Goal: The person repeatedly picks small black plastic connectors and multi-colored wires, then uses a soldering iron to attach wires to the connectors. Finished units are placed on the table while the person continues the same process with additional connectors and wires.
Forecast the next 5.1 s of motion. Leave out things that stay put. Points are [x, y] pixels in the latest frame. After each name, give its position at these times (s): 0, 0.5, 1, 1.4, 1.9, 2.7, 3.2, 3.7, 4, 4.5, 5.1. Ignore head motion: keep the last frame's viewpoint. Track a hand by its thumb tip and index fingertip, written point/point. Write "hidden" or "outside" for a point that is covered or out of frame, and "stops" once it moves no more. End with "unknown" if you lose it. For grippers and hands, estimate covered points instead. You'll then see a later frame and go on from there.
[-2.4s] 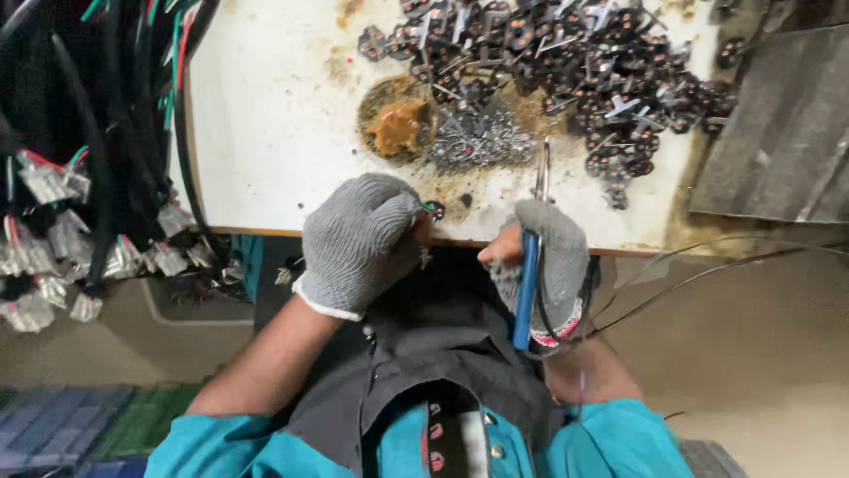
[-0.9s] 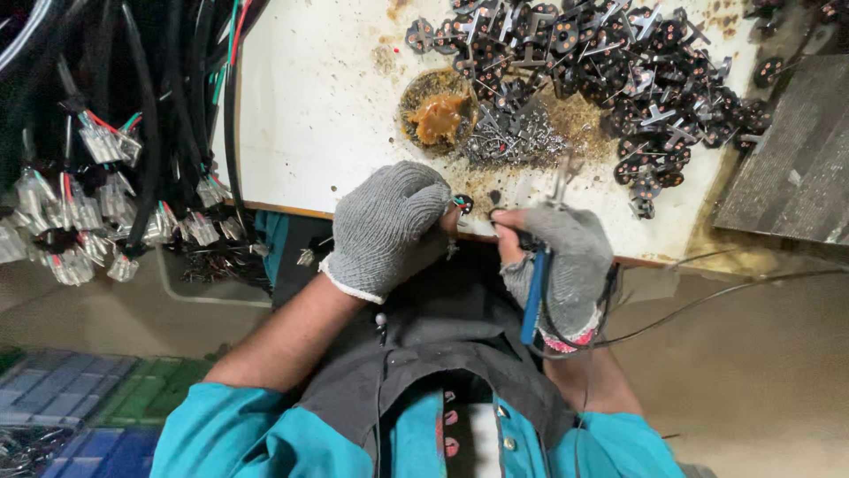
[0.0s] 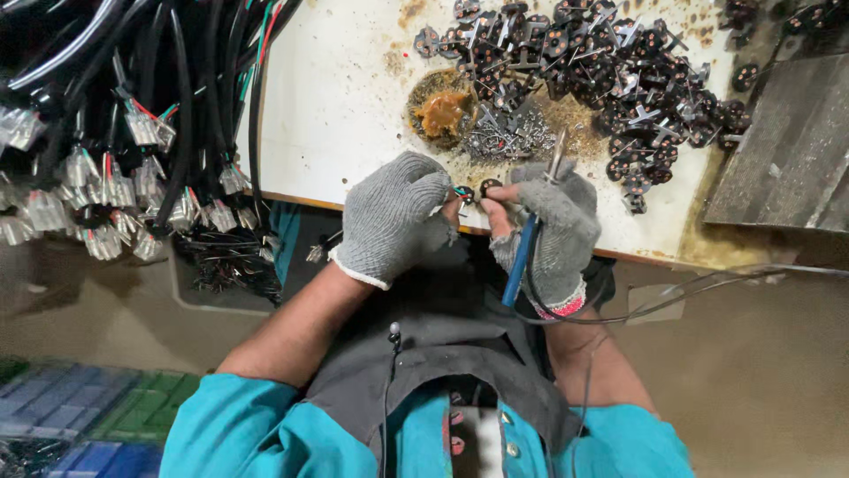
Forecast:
blue-handled soldering iron: [535, 219] [540, 234] [520, 216] [520, 223] [555, 247] [556, 267] [551, 267] [543, 266] [554, 262] [544, 272] [536, 271]
black cable with red and green wires: [391, 219] [407, 231] hidden hidden hidden hidden hidden hidden hidden hidden hidden
small round black connector: [464, 194] [487, 213] hidden hidden hidden hidden hidden hidden hidden hidden hidden
black cable with red and green wires: hidden hidden hidden [254, 130] [335, 237] [411, 263] [410, 260] [407, 262] [405, 263] [398, 269] [400, 278]
left hand: [454, 205]/[444, 196] [433, 248]/[429, 203] unknown
right hand: [484, 205]/[496, 185] [478, 226]/[494, 190] [497, 203]/[495, 173] [488, 203]/[489, 183] [483, 240]/[514, 210] [479, 267]/[491, 260] [484, 264]/[502, 257] [481, 266]/[502, 257] [481, 265]/[488, 257] [474, 274]/[475, 268] [468, 276]/[472, 268]

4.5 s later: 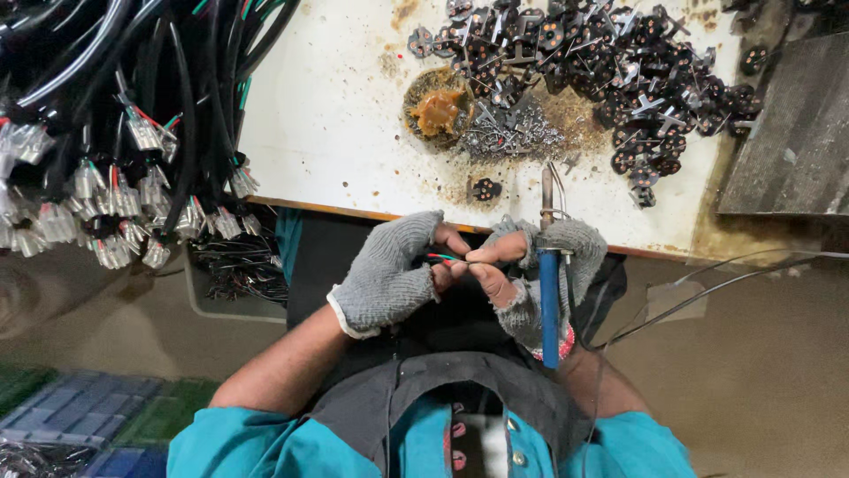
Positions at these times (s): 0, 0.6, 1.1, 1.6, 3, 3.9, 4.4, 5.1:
blue-handled soldering iron: [548, 259] [540, 257] [541, 242] [545, 209] [543, 224] [528, 273] [516, 279] [525, 272]
small round black connector: [486, 190] [486, 190] [486, 190] [485, 194] [469, 196] stops
black cable with red and green wires: [401, 260] [402, 269] [399, 260] [341, 157] [398, 217] [410, 220] stops
left hand: [456, 269]/[453, 256] [460, 271]/[449, 262] [451, 271]/[437, 257] [397, 131]/[379, 128] [450, 217]/[442, 207] [457, 220]/[452, 202] stops
right hand: [478, 264]/[479, 257] [471, 265]/[475, 257] [479, 257]/[482, 249] [497, 190]/[508, 181] [487, 247]/[496, 204] [496, 267]/[497, 249] [495, 269]/[491, 251] [503, 261]/[504, 243]

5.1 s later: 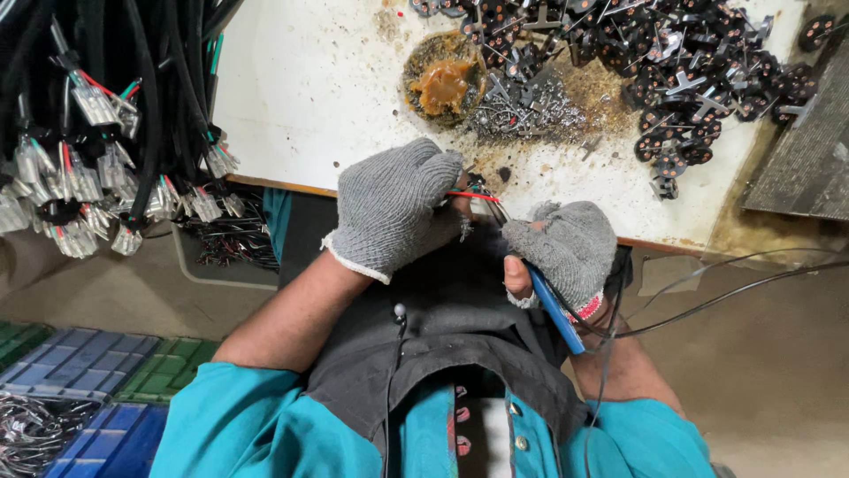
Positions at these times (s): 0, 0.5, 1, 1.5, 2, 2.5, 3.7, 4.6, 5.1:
blue-handled soldering iron: [528, 266] [518, 269] [572, 249] [554, 201] [562, 194] [562, 215] [561, 223] [577, 224] [582, 210]
small round black connector: [474, 183] [474, 183] [474, 182] [470, 180] [472, 181] [472, 191] [466, 180] [375, 95] [377, 33]
black cable with red and green wires: [405, 202] [405, 202] [405, 200] [406, 201] [407, 203] [406, 217] [404, 219] [331, 175] [330, 122]
left hand: [461, 205]/[450, 184] [462, 208]/[451, 188] [464, 203]/[451, 184] [466, 211]/[453, 184] [465, 203]/[452, 186] [468, 226]/[464, 198] [471, 236]/[459, 223] [407, 154]/[378, 162] [396, 96]/[373, 94]
right hand: [506, 252]/[507, 233] [493, 260]/[503, 251] [529, 249]/[549, 216] [501, 202]/[552, 168] [488, 207]/[545, 165] [489, 208]/[553, 184] [490, 227]/[558, 196] [502, 206]/[529, 208] [510, 186]/[531, 181]

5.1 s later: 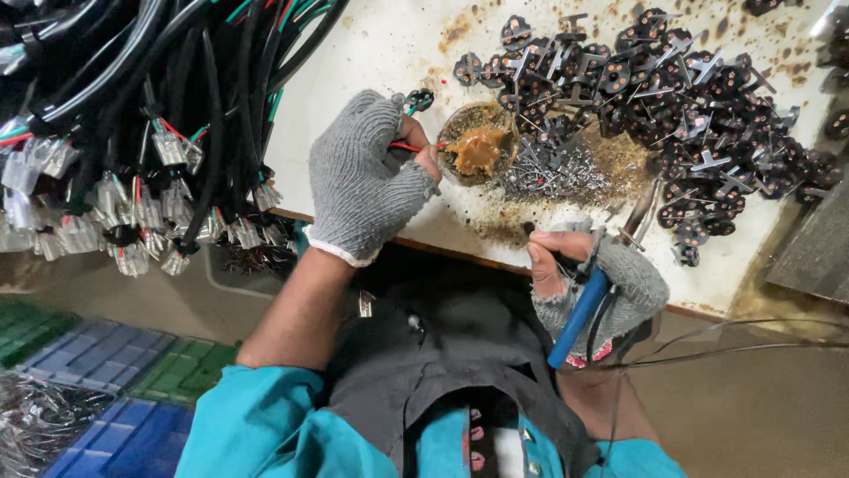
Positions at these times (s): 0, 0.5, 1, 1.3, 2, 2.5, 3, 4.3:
blue-handled soldering iron: [602, 276] [602, 276] [600, 275] [599, 275] [577, 315] [535, 273] [542, 265] [524, 323]
small round black connector: [421, 100] [422, 100] [422, 101] [420, 98] [508, 262] [497, 243] [488, 234] [489, 234]
black cable with red and green wires: [369, 173] [370, 172] [368, 173] [369, 173] [427, 278] [426, 259] [428, 250] [426, 252]
left hand: [432, 153]/[411, 151] [432, 155]/[411, 152] [430, 156]/[412, 151] [428, 151]/[410, 149] [476, 307]/[467, 295] [468, 270]/[463, 256] [469, 254]/[466, 238] [477, 253]/[477, 227]
right hand: [533, 246]/[555, 243] [534, 244]/[546, 237] [533, 246]/[565, 244] [533, 246]/[576, 245] [493, 286]/[525, 256] [496, 248]/[499, 229] [491, 255]/[505, 228] [501, 306]/[514, 306]

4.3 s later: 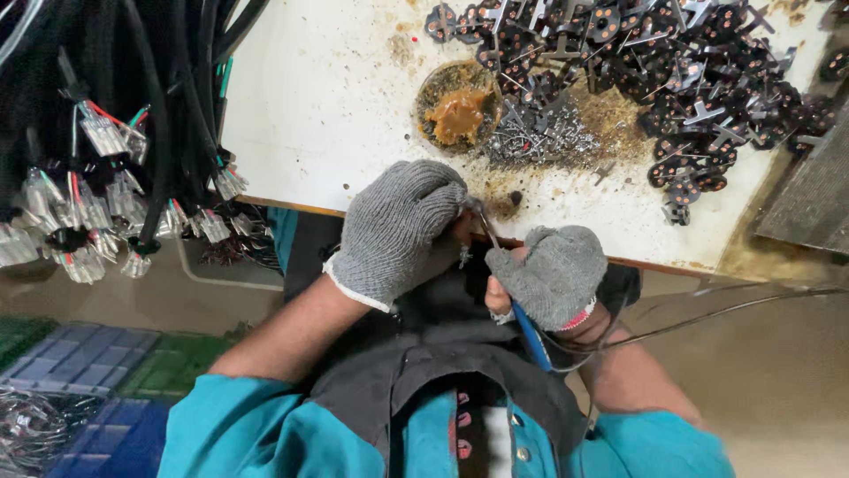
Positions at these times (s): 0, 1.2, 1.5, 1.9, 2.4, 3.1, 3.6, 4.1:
blue-handled soldering iron: [513, 292] [514, 292] [510, 282] [580, 251] [637, 89] [585, 242] [554, 255] [537, 233]
small round black connector: hidden hidden hidden hidden [580, 71] [539, 217] [518, 228] [502, 202]
right hand: [489, 277]/[502, 276] [489, 267]/[503, 286] [493, 266]/[501, 271] [538, 257]/[574, 208] [582, 75]/[616, 57] [523, 220]/[560, 202] [515, 229]/[526, 220] [512, 214]/[512, 192]

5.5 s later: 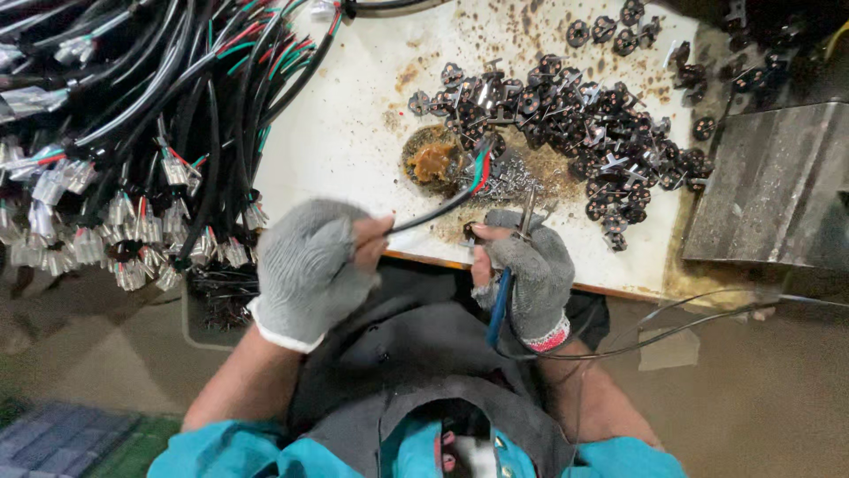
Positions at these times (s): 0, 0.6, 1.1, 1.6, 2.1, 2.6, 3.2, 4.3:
blue-handled soldering iron: [509, 268] [498, 265] [496, 267] [492, 260] [490, 259] [489, 263] stops
left hand: [389, 223]/[388, 211] [408, 383]/[418, 370] [375, 356]/[359, 328] [383, 369]/[422, 345] [393, 414]/[397, 380] [382, 446]/[381, 412] [374, 434]/[371, 403] [368, 397]/[362, 373]

